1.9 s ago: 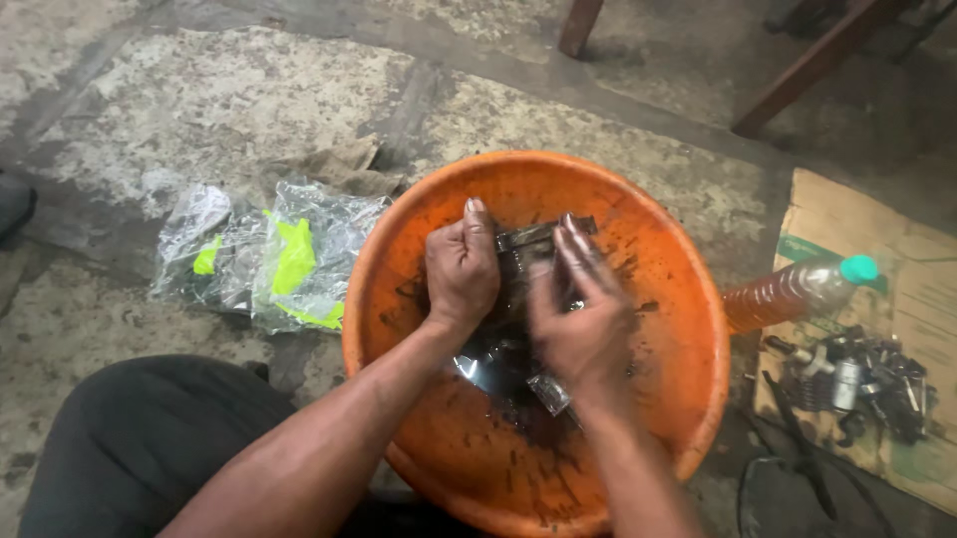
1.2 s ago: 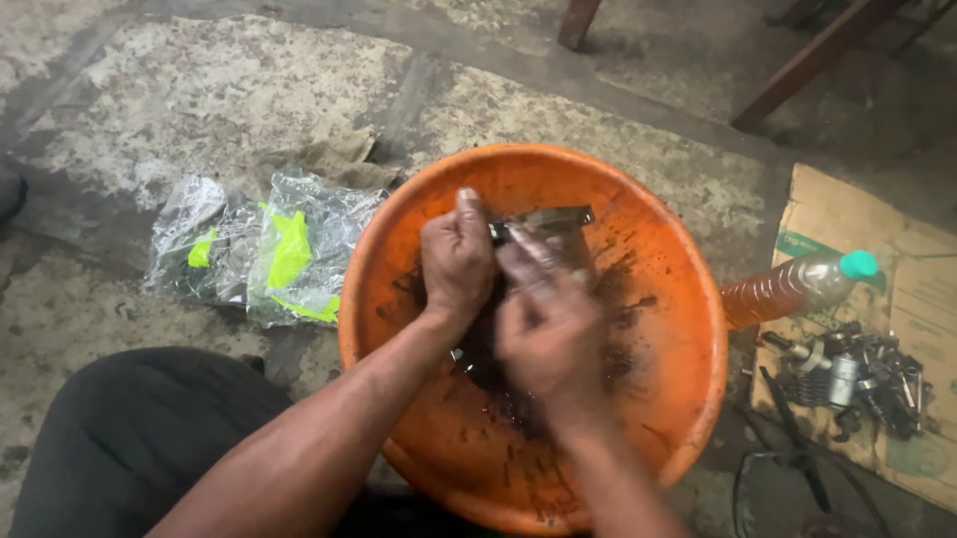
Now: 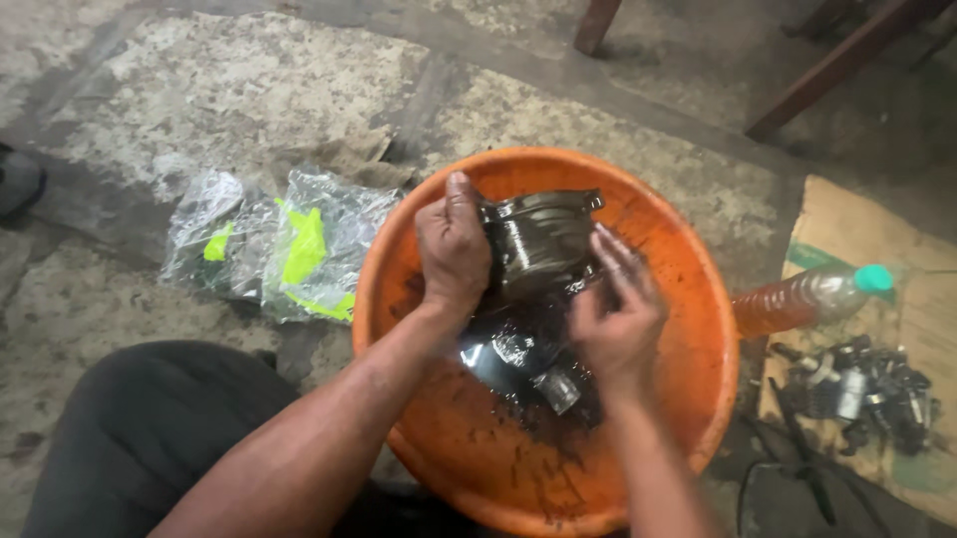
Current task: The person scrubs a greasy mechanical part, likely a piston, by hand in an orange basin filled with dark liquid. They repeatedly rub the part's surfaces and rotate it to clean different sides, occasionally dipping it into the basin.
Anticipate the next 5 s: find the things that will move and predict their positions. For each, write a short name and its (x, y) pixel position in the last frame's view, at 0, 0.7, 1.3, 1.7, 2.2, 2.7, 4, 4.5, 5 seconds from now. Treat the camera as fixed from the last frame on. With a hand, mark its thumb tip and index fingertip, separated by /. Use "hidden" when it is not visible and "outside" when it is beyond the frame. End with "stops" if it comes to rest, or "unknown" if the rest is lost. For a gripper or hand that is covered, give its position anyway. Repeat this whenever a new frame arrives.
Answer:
greasy metal engine cover: (538, 244) (539, 223) (541, 224) (545, 229) (544, 239) (549, 229) (553, 228) (588, 308) (548, 250)
left hand: (459, 176)/(471, 233) (443, 163)/(465, 206) (454, 162)/(468, 218) (467, 167)/(472, 228) (458, 170)/(478, 222) (463, 168)/(471, 219) (431, 157)/(503, 158) (590, 259)/(563, 280) (522, 207)/(527, 233)
right hand: (598, 273)/(594, 224) (564, 304)/(533, 268) (562, 299)/(524, 271) (559, 288)/(524, 264) (614, 283)/(603, 218) (537, 303)/(510, 261) (651, 267)/(649, 206) (648, 251)/(636, 230) (593, 254)/(593, 232)

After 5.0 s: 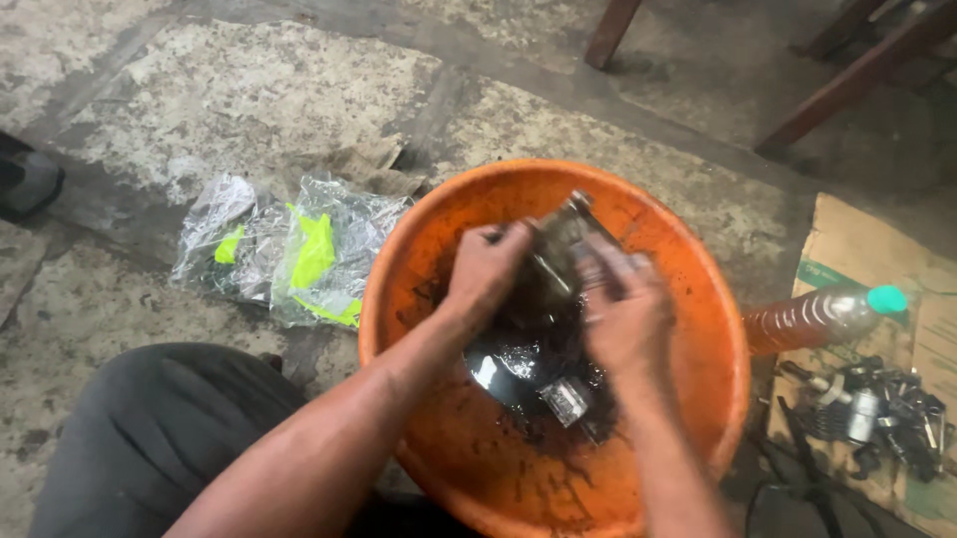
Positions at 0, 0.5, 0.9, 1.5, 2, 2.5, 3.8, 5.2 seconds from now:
greasy metal engine cover: (553, 266) (552, 281) (522, 214) (565, 280) (559, 278) (566, 287) (558, 278) (568, 295)
left hand: (528, 223)/(532, 249) (523, 239)/(521, 258) (455, 162)/(465, 194) (544, 245)/(545, 266) (524, 248)/(521, 279) (530, 242)/(521, 289) (523, 239)/(523, 289) (530, 241)/(532, 292)
right hand: (598, 270)/(598, 249) (569, 294)/(582, 276) (489, 363)/(480, 327) (602, 280)/(606, 265) (552, 302)/(562, 286) (587, 263)/(595, 254) (563, 275)/(568, 266) (543, 413)/(564, 374)

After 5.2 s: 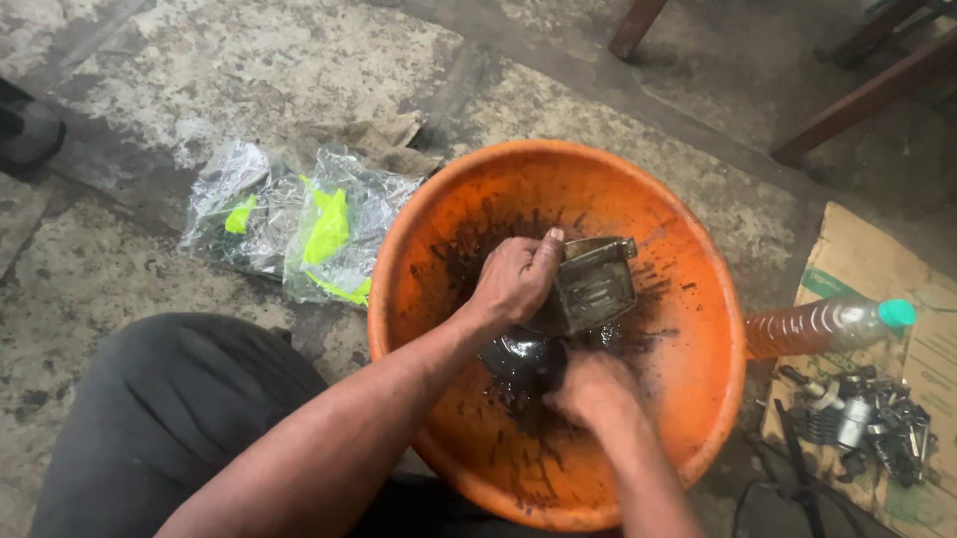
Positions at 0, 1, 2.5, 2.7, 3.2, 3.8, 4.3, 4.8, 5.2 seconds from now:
small dark scrubbing pad: hidden hidden (680, 292) (631, 255) (638, 271) (587, 348) (681, 295) hidden hidden
left hand: (554, 229)/(550, 279) (550, 239)/(544, 284) (571, 242)/(555, 284) (575, 234)/(557, 276) (570, 231)/(552, 277) (591, 261)/(580, 241) (592, 256)/(588, 243) stops
right hand: (548, 399)/(571, 362) (599, 273)/(616, 261) (673, 291)/(687, 279) (635, 266)/(658, 248) (634, 284)/(657, 262) (559, 389)/(590, 380) (675, 319)/(676, 303) (637, 273)/(642, 265) (643, 273)/(640, 264)

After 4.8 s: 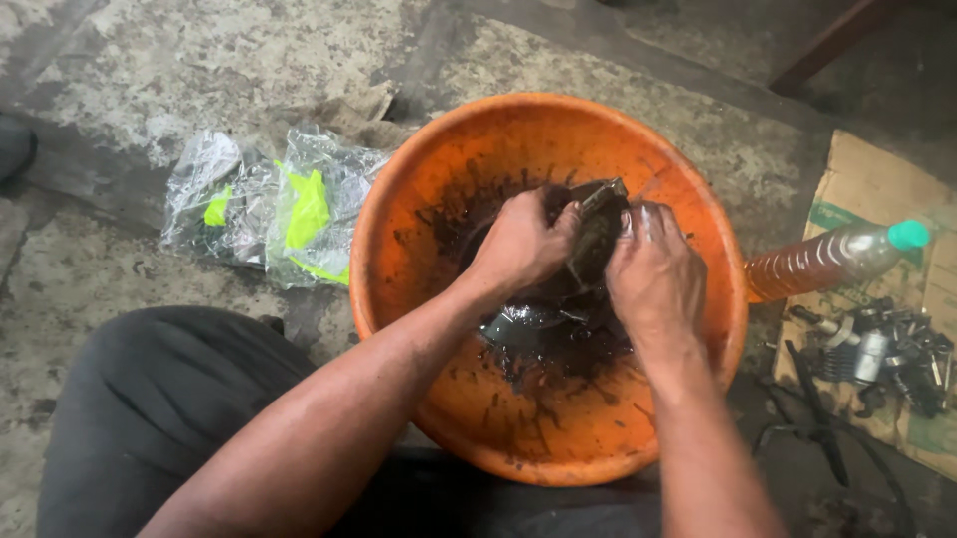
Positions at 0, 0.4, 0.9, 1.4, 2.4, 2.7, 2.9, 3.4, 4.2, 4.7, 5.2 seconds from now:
greasy metal engine cover: (589, 239) (591, 238) (587, 232) (583, 232) (581, 241) (585, 241) (582, 241) (578, 244) (557, 231) stops
left hand: (574, 207)/(568, 197) (576, 208)/(574, 194) (576, 208)/(569, 195) (572, 211)/(568, 199) (566, 208)/(564, 201) (564, 208)/(562, 203) (570, 209)/(569, 204) (550, 182)/(557, 223) (518, 173)/(522, 230) (516, 171)/(513, 232) (512, 168)/(528, 220)
right hand: (627, 222)/(632, 213) (634, 221)/(631, 213) (621, 208)/(627, 208) (619, 211)/(627, 204) (621, 220)/(628, 205) (628, 223)/(630, 208) (610, 224)/(611, 210) (620, 205)/(622, 196) (562, 244)/(564, 232) (566, 233)/(564, 225) (570, 242)/(565, 231)

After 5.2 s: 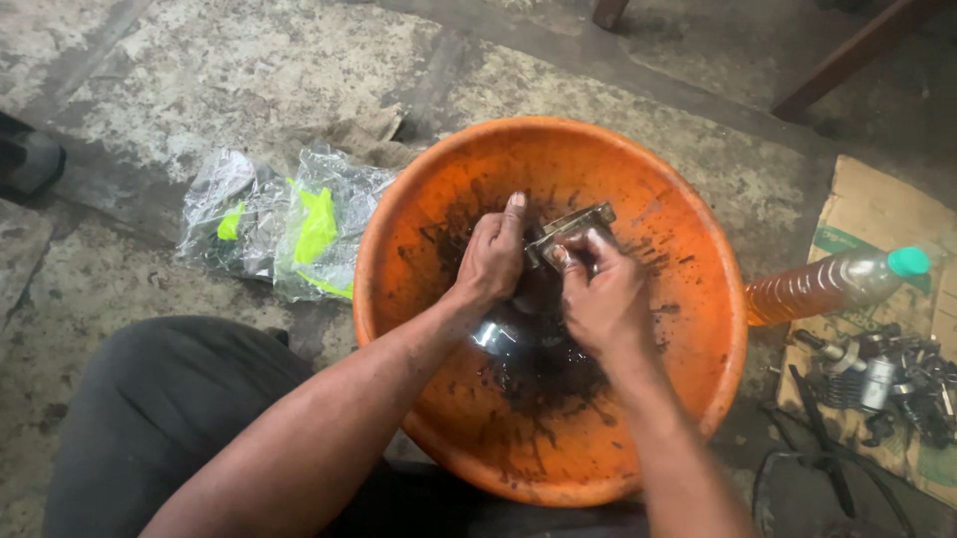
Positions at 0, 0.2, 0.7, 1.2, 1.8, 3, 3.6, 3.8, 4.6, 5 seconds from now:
greasy metal engine cover: (553, 254) (558, 251) (558, 262) (557, 252) (563, 256) (584, 251) (590, 271) (592, 266) (578, 256) (576, 267)
left hand: (516, 194)/(531, 243) (522, 194)/(512, 252) (522, 192)/(514, 252) (516, 191)/(531, 242) (518, 193)/(526, 255) (562, 221)/(559, 245) (583, 244)/(564, 253) (580, 245)/(563, 233) (538, 206)/(528, 235) (535, 213)/(519, 239)
right hand: (571, 265)/(567, 254) (551, 261)/(547, 255) (578, 244)/(572, 234) (569, 270)/(572, 261) (565, 265)/(567, 259) (575, 280)/(583, 267) (640, 252)/(646, 243) (644, 245)/(638, 229) (649, 235)/(647, 213) (659, 248)/(650, 227)

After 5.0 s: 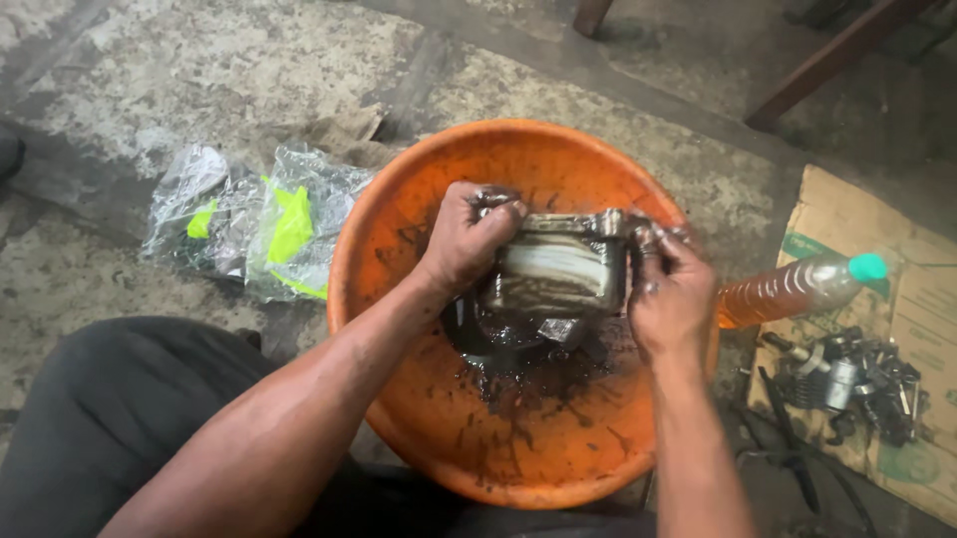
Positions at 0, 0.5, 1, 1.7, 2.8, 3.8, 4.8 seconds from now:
greasy metal engine cover: (558, 265) (563, 268) (570, 226) (571, 255) (581, 264) (556, 247) (549, 267)
left hand: (517, 209)/(501, 236) (524, 213)/(513, 237) (474, 163)/(486, 181) (509, 169)/(501, 231) (512, 198)/(514, 245) (452, 167)/(488, 186) (551, 211)/(549, 234)
right hand: (640, 247)/(631, 225) (642, 232)/(633, 215) (682, 223)/(669, 206) (714, 216)/(689, 207) (561, 242)/(572, 231) (719, 215)/(667, 235) (593, 221)/(603, 203)

